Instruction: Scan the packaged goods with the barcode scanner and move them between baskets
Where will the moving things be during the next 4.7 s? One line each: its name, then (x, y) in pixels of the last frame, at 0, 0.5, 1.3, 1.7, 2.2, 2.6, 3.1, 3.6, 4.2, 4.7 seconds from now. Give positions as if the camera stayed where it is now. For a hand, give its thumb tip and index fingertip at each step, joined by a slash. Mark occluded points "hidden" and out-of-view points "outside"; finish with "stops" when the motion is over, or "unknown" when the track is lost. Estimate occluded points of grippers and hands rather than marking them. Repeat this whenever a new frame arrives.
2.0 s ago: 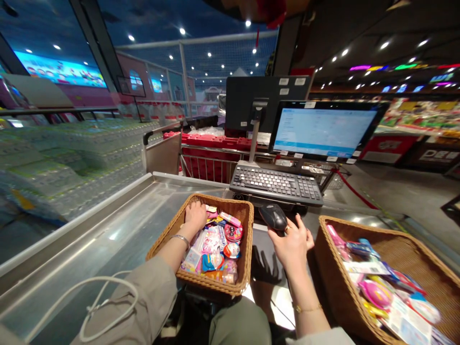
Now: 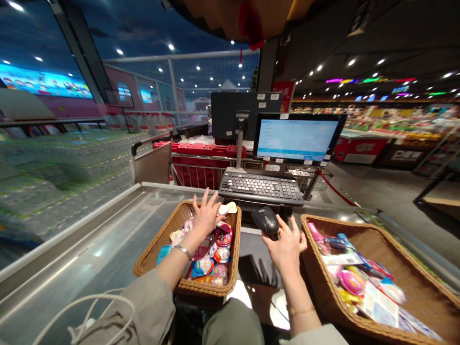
black barcode scanner: (265, 220) (269, 221) (270, 223) (271, 223) (273, 224) (287, 224) (319, 227) (357, 238) (400, 252) (439, 269)
small cream-white packet: (228, 208) (244, 207) (253, 208) (254, 208) (255, 209) (263, 209) (286, 211) (312, 220) (336, 231) (360, 246)
left hand: (223, 215)/(222, 205) (239, 214)/(238, 203) (248, 215)/(246, 203) (248, 215)/(247, 203) (250, 215)/(249, 203) (258, 215)/(257, 203) (280, 218)/(278, 205) (304, 228)/(302, 211) (327, 236)/(327, 220) (348, 248)/(349, 233)
right hand: (265, 230)/(267, 232) (270, 232)/(271, 233) (272, 235)/(272, 234) (273, 235)/(273, 234) (275, 235)/(275, 234) (286, 236)/(288, 236) (316, 239)/(320, 237) (348, 244)/(353, 247) (387, 260)/(393, 264) (420, 274)/(428, 280)

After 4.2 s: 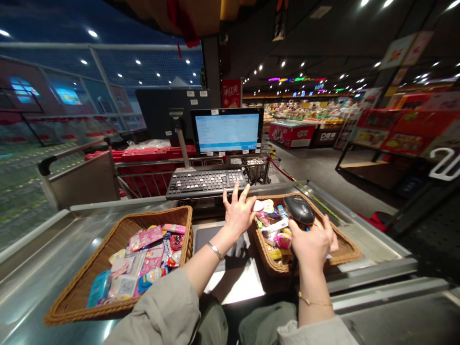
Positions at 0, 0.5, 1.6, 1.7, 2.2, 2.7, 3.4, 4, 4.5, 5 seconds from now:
black barcode scanner: (299, 210) (320, 214) (328, 217) (323, 215) (280, 207) (237, 209) (211, 215) (209, 215) (215, 214) (216, 213)
small cream-white packet: (264, 206) (281, 213) hidden hidden hidden hidden hidden hidden hidden hidden
flat pink packet: (146, 238) (146, 238) (146, 238) (146, 238) (146, 238) (146, 238) (146, 238) (151, 236) (155, 232) (166, 220)
left hand: (258, 212)/(257, 199) (274, 217)/(274, 205) (289, 218)/(287, 200) (286, 218)/(282, 200) (248, 215)/(245, 198) (205, 218)/(202, 204) (155, 232)/(152, 217) (153, 245)/(148, 231) (156, 242)/(151, 229) (165, 229)/(161, 214)
right hand: (292, 218)/(297, 219) (311, 222)/(317, 224) (317, 222)/(323, 228) (313, 221)/(319, 227) (272, 214)/(280, 216) (233, 218)/(239, 215) (208, 223)/(214, 224) (206, 223)/(211, 224) (212, 222)/(217, 222) (214, 223)/(219, 224)

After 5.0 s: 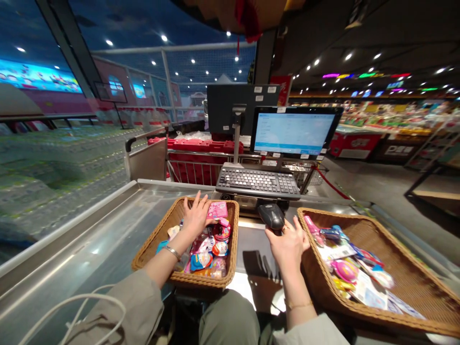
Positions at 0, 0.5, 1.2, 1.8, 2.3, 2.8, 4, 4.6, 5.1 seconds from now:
black barcode scanner: (271, 216) (274, 216) (276, 218) (276, 219) (278, 220) (296, 221) (367, 237) (416, 256) (448, 270)
flat pink packet: (217, 209) (236, 207) (253, 208) (255, 208) (257, 207) (267, 208) (316, 222) (341, 238) (355, 249)
left hand: (215, 217)/(213, 202) (234, 214)/(231, 199) (248, 217)/(247, 199) (250, 217)/(249, 199) (253, 217)/(252, 198) (263, 217)/(262, 199) (311, 230)/(314, 208) (336, 244)/(341, 222) (355, 257)/(358, 231)
right hand: (268, 225)/(271, 227) (272, 227)/(275, 227) (275, 230)/(277, 228) (275, 231)/(277, 229) (277, 231)/(278, 229) (294, 231)/(297, 226) (358, 245)/(361, 252) (400, 261)/(404, 267) (425, 272)/(431, 285)

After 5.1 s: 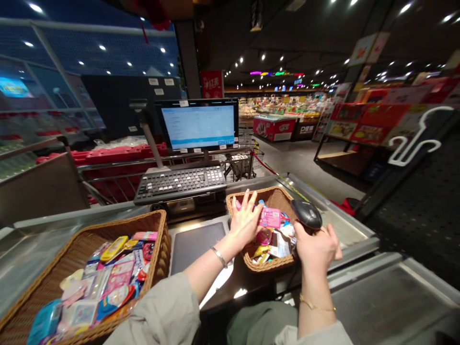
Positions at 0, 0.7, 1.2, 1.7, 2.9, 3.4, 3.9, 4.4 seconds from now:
black barcode scanner: (306, 214) (294, 211) (260, 207) (213, 212) (196, 217) (198, 218) stops
flat pink packet: (270, 218) (271, 227) stops
yellow lollipop-shaped candy: (131, 244) (131, 244) (131, 244) (131, 244) (131, 244) (131, 244) (115, 245) (112, 245)
left hand: (264, 226)/(263, 204) (260, 222)/(254, 203) (226, 224)/(221, 206) (177, 231)/(171, 215) (122, 256)/(125, 243) (109, 252)/(116, 252) (111, 253)/(115, 256) (103, 251)/(110, 254)
right hand: (296, 221)/(301, 228) (285, 220)/(291, 221) (254, 217)/(262, 217) (209, 224)/(216, 220) (192, 227)/(199, 227) (193, 228)/(201, 226) (196, 227)/(203, 224) (196, 226)/(204, 223)

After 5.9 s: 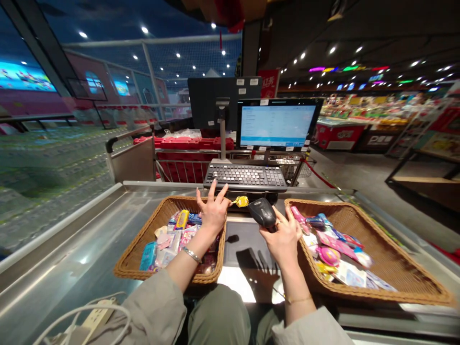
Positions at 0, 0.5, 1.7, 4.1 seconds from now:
black barcode scanner: (262, 212) (260, 214) (272, 212) (434, 255)
yellow lollipop-shaped candy: (241, 201) (247, 200) (252, 199) (342, 243)
left hand: (231, 202)/(231, 205) (236, 201)/(236, 204) (241, 200)/(240, 203) (347, 239)/(343, 237)
right hand: (262, 225)/(263, 224) (261, 227)/(262, 225) (271, 225)/(274, 217) (415, 256)/(423, 262)

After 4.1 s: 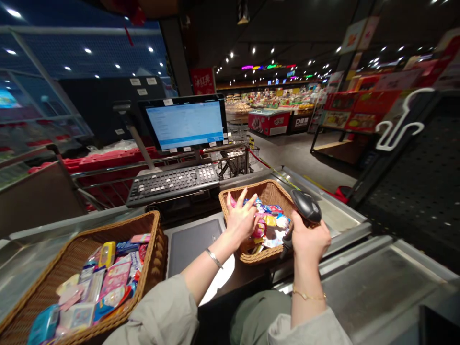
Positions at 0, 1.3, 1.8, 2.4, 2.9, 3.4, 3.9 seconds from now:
black barcode scanner: (305, 206) (222, 206) (190, 215) (184, 218) (182, 219) stops
yellow oblong candy pack: (106, 254) (106, 254) (106, 254) hidden hidden (109, 255) (136, 230)
left hand: (259, 215)/(258, 214) (187, 229)/(185, 214) (135, 240)/(138, 232) (109, 253)/(121, 245) (111, 252)/(120, 254) (101, 247)/(106, 253) (124, 231)/(132, 229)
right hand: (295, 212)/(304, 213) (214, 217)/(223, 214) (182, 227)/(192, 225) (177, 230)/(188, 228) (176, 231)/(185, 229) (175, 233)/(184, 229) (174, 235)/(183, 229)

